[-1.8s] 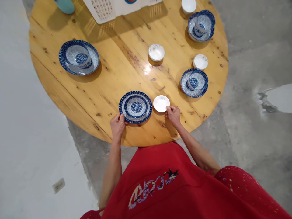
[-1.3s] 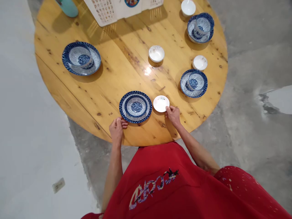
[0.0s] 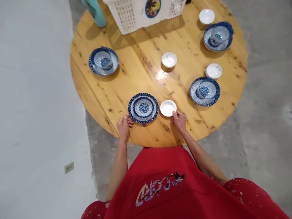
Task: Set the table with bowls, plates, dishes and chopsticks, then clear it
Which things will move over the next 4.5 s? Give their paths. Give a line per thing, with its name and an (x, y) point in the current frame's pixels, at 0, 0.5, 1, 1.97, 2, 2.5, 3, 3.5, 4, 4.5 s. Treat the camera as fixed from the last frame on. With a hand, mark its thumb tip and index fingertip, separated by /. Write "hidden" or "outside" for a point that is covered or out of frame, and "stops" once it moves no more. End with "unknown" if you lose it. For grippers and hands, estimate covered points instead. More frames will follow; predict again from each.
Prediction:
small white dish: (169, 60) (169, 60) (169, 60) (169, 60) (169, 60) (169, 60) (163, 64) (115, 84) (110, 85) (111, 83)
left hand: (126, 116)/(129, 116) (126, 116)/(129, 118) (118, 132)/(121, 132) (71, 118)/(79, 118) (71, 115)/(78, 116) (67, 98)/(74, 100) (73, 86)/(79, 90) (75, 67)/(81, 71) (78, 68)/(83, 73) (78, 71)/(83, 76)
right hand: (174, 112)/(173, 117) (176, 119)/(174, 127) (136, 135)/(138, 140) (118, 108)/(119, 112) (120, 105)/(121, 109) (166, 69)/(163, 71) (160, 65)/(160, 67) (115, 87)/(121, 87) (110, 89)/(117, 91) (113, 90)/(119, 91)

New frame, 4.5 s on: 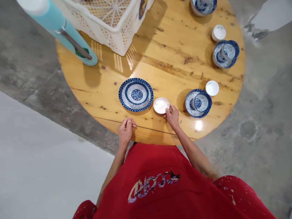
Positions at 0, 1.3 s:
right hand: (166, 109)/(166, 106) (166, 137)/(164, 134)

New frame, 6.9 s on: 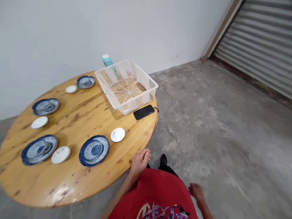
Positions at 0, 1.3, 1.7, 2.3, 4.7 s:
bunch of wooden chopsticks: (141, 87) (141, 87) (141, 89) (141, 90) (130, 114)
left hand: (148, 152)/(151, 153) (120, 140)/(122, 142) (119, 132)/(122, 134) (119, 134)/(121, 136) (139, 125)/(136, 129)
right hand: (189, 176)/(188, 180) (141, 87)/(143, 86) unknown

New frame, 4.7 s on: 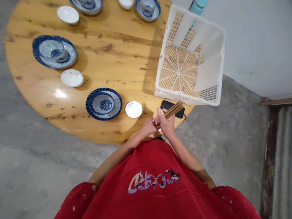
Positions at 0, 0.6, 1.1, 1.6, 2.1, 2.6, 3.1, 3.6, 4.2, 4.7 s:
bunch of wooden chopsticks: (168, 114) (137, 111) (132, 115) (137, 116) (135, 119) (130, 120) (109, 116) (92, 117) (89, 119) (91, 118)
pair of wooden chopsticks: hidden hidden hidden hidden (146, 118) (140, 120) (132, 115) (133, 110) stops
left hand: (161, 125)/(156, 125) (139, 126)/(140, 130) (133, 130)/(136, 133) (140, 130)/(141, 131) (141, 133)/(141, 135) (136, 134)/(138, 137) (116, 130)/(117, 131) (99, 132)/(103, 133) stops
right hand: (157, 109)/(159, 119) (132, 112)/(138, 116) (132, 119)/(136, 125) (139, 121)/(142, 124) (143, 122)/(144, 126) (137, 123)/(140, 126) (130, 110)/(133, 115) (133, 107)/(133, 110) (133, 108)/(133, 112) (131, 109)/(135, 113)

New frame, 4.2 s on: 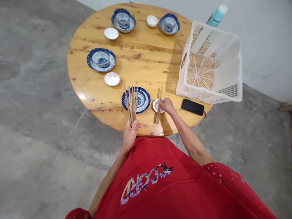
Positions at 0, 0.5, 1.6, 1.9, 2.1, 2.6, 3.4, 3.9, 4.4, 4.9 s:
bunch of wooden chopsticks: (132, 108) (133, 107) (132, 108) (132, 109) (132, 109) (131, 109) (131, 109) (135, 110) (122, 110) (118, 114)
left hand: (137, 120)/(138, 122) (138, 120)/(139, 122) (137, 122)/(138, 124) (137, 123)/(138, 125) (137, 123)/(138, 124) (137, 123)/(138, 125) (137, 122)/(137, 124) (140, 124)/(141, 124) (127, 124)/(130, 125) (119, 128)/(124, 133)
right hand: (159, 103)/(160, 107) (158, 104)/(161, 108) (158, 104)/(160, 106) (158, 104)/(160, 106) (158, 104)/(160, 107) (159, 104)/(160, 107) (159, 102)/(161, 105) (135, 110)/(139, 116) (126, 111)/(131, 116) (124, 107)/(127, 111)

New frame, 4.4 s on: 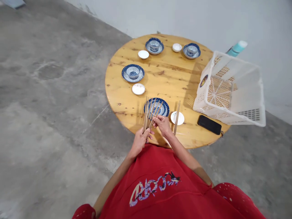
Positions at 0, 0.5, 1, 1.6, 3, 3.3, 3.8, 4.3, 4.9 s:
bunch of wooden chopsticks: (148, 116) (143, 118) (148, 120) (141, 122) (140, 126) (136, 128) (109, 115) (83, 107) (97, 88)
pair of wooden chopsticks: hidden (152, 116) (157, 119) (156, 121) (154, 122) (150, 121) (127, 113) (131, 97) (137, 88)
left hand: (151, 129)/(151, 130) (143, 132)/(145, 137) (152, 135)/(152, 137) (147, 133)/(147, 136) (147, 141)/(146, 147) (144, 140)/(144, 145) (112, 126)/(115, 129) (84, 116)/(91, 120) (95, 93)/(98, 99)
right hand: (152, 117)/(155, 122) (151, 114)/(152, 117) (157, 115)/(157, 118) (158, 114)/(157, 116) (152, 120)/(154, 125) (148, 123)/(150, 126) (126, 111)/(127, 115) (130, 94)/(131, 97) (136, 87)/(136, 88)

